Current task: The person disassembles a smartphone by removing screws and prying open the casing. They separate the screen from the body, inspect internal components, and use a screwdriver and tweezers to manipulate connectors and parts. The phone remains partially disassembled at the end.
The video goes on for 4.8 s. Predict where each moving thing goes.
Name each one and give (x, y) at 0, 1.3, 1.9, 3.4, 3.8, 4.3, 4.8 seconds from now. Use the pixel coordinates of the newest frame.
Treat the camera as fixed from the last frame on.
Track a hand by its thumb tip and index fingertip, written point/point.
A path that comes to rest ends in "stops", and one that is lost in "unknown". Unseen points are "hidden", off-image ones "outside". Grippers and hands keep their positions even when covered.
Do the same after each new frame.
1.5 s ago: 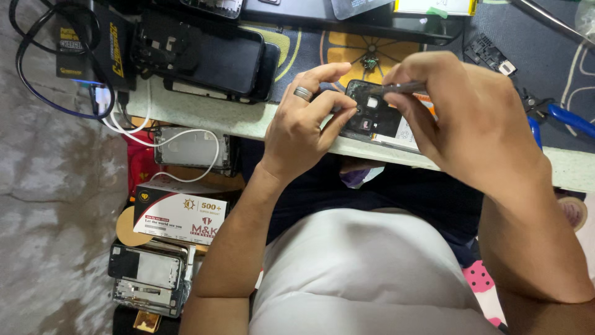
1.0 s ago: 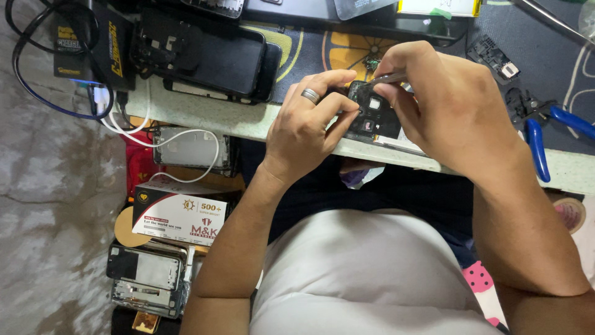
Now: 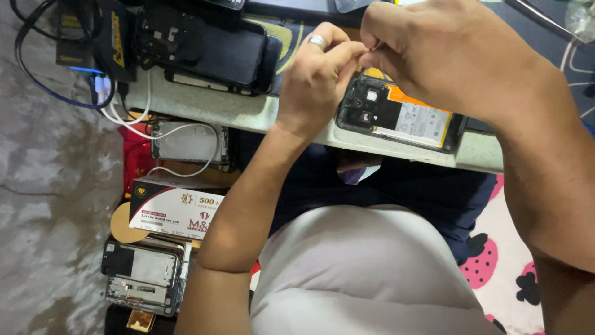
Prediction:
silver precision screwdriver with red cap: (377, 47) (374, 65) (377, 65) (389, 66) (393, 66) (399, 67) (384, 71)
left hand: (362, 59)/(364, 46) (371, 148)/(354, 46) (374, 151)/(357, 44) (358, 93)/(356, 91) (350, 75)/(354, 66) (379, 60)/(382, 47) (362, 114)/(357, 57)
right hand: (364, 55)/(386, 44) (373, 80)/(371, 55) (368, 77)/(367, 48) (372, 84)/(392, 57) (374, 87)/(371, 70) (380, 81)/(401, 56) (375, 85)/(381, 53)

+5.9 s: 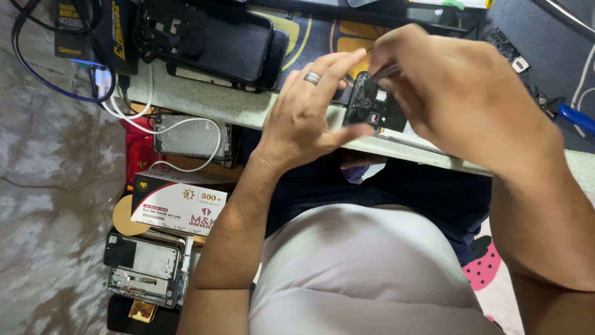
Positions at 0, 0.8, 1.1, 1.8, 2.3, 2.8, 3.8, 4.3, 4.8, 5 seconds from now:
silver precision screwdriver with red cap: (389, 72) (381, 91) (376, 89) hidden hidden (366, 154) hidden hidden (374, 99) (374, 96)
opened smartphone with orange-labelled battery: (400, 119) (373, 113) (365, 113) (363, 117) (429, 109) (429, 109) (484, 112) (488, 111) (376, 119) (370, 116)
left hand: (374, 138)/(358, 54) (356, 92)/(354, 88) (358, 93)/(354, 88) (353, 91)/(349, 90) (352, 88)/(357, 78) (390, 56)/(392, 50) (355, 115)/(353, 98) (357, 117)/(358, 96) (335, 99)/(352, 78) (337, 100)/(353, 88)
right hand: (383, 80)/(386, 57) (368, 103)/(376, 80) (354, 99)/(375, 77) (372, 112)/(359, 90) (366, 130)/(352, 111) (352, 156)/(350, 137) (372, 124)/(359, 100) (369, 121)/(358, 99) (367, 106)/(369, 87) (365, 107)/(373, 85)

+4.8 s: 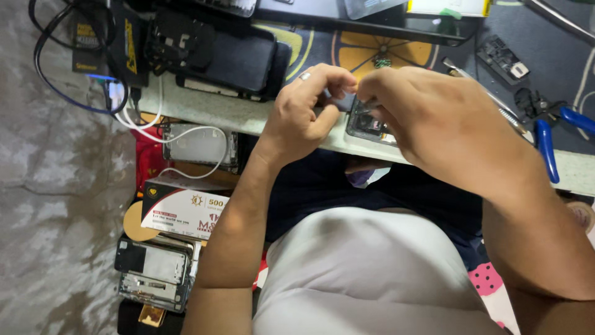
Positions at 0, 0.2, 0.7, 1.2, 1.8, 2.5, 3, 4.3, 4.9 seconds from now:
silver precision screwdriver with red cap: (371, 102) (372, 99) (392, 96) (393, 108) (398, 105) (405, 106) (458, 118) (385, 130) (378, 129)
opened smartphone with orange-labelled battery: (374, 121) (368, 119) (393, 117) (399, 118) (401, 117) (409, 118) (409, 118) (402, 105) (400, 102)
left hand: (334, 103)/(350, 82) (337, 103)/(352, 92) (354, 112)/(355, 99) (333, 103)/(350, 88) (334, 104)/(350, 91) (357, 111)/(353, 106) (383, 71)/(378, 68) (359, 139)/(362, 54) (362, 139)/(362, 52)
right hand: (365, 109)/(366, 91) (364, 110)/(370, 89) (382, 112)/(391, 86) (381, 116)/(396, 98) (380, 111)/(403, 95) (392, 110)/(422, 96) (441, 120)/(474, 107) (373, 135)/(387, 122) (361, 132)/(376, 118)

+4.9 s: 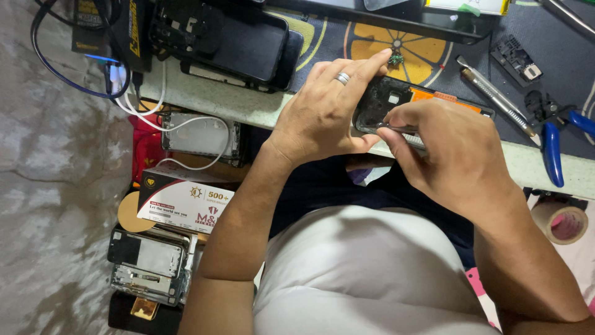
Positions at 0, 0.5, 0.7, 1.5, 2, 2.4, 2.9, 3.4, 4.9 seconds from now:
silver precision screwdriver with red cap: (398, 128) hidden hidden hidden hidden (363, 124) (381, 126) (449, 115) (420, 136)
opened smartphone with orange-labelled battery: (418, 102) (430, 95) (431, 103) (436, 101) (434, 102) (435, 101) (425, 100) (428, 121) (428, 113)
left hand: (376, 138)/(386, 49) (378, 139)/(388, 49) (380, 140)/(385, 49) (372, 142)/(387, 51) (366, 147)/(387, 51) (368, 142)/(388, 51) (376, 144)/(387, 52) (382, 124)/(379, 101) (373, 142)/(387, 67)
right hand: (379, 130)/(397, 117) (361, 143)/(360, 124) (368, 149)/(351, 124) (370, 144)/(377, 125) (377, 148)/(363, 121) (367, 144)/(366, 113) (379, 131)/(381, 115) (431, 120)/(474, 101) (400, 139)/(424, 123)

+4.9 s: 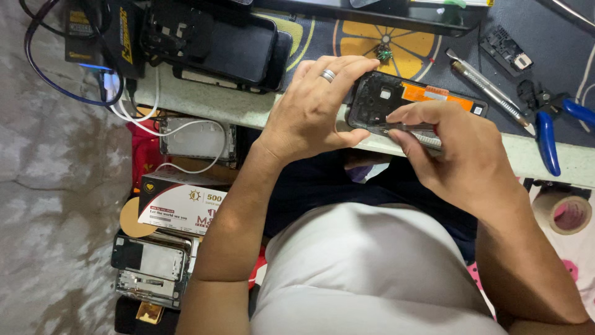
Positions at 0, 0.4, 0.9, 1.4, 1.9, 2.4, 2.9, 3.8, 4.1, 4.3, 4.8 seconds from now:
silver precision screwdriver with red cap: (409, 128) (385, 120) (383, 115) (383, 116) (383, 114) hidden hidden (423, 114) (441, 110) (462, 116) (438, 127)
opened smartphone with orange-labelled battery: (415, 104) (381, 96) (373, 95) (365, 98) (365, 97) (392, 92) (408, 96) (413, 110) stops
left hand: (366, 137)/(374, 61) (364, 135)/(373, 59) (365, 134)/(374, 58) (365, 134)/(374, 58) (366, 132)/(373, 58) (364, 134)/(372, 58) (364, 134)/(374, 59) (368, 134)/(375, 101) (370, 108)/(363, 105) (380, 67)/(381, 60) (382, 78)/(381, 72)
right hand: (390, 131)/(411, 114) (383, 132)/(389, 108) (373, 126)/(391, 104) (374, 132)/(380, 101) (375, 125)/(384, 96) (380, 133)/(380, 110) (398, 142)/(379, 122) (409, 123)/(427, 98) (423, 114)/(456, 97) (447, 116)/(485, 103) (425, 132)/(452, 116)

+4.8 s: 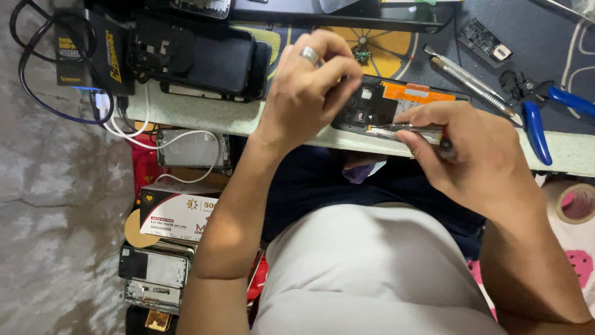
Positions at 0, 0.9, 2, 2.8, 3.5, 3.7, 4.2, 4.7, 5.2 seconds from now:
silver precision screwdriver with red cap: (414, 128) (370, 122) (365, 114) (367, 119) (368, 125) (393, 123) (443, 124) (497, 122) (553, 110)
opened smartphone with orange-labelled battery: (400, 110) (363, 101) (350, 106) (366, 99) (367, 100) (381, 107) (400, 117) (400, 117) (408, 116)
left hand: (357, 83)/(354, 76) (352, 144)/(348, 92) (353, 144)/(349, 92) (356, 146)/(350, 92) (355, 146)/(349, 93) (357, 145)/(350, 92) (377, 131)/(373, 118) (359, 58)/(359, 54) (367, 138)/(366, 85)
right hand: (402, 133)/(425, 116) (368, 134)/(382, 112) (370, 127)/(383, 105) (393, 152)/(363, 137) (382, 138)/(367, 114) (391, 136)/(386, 111) (430, 126)/(456, 108) (484, 124)/(517, 111) (540, 120)/(578, 111)

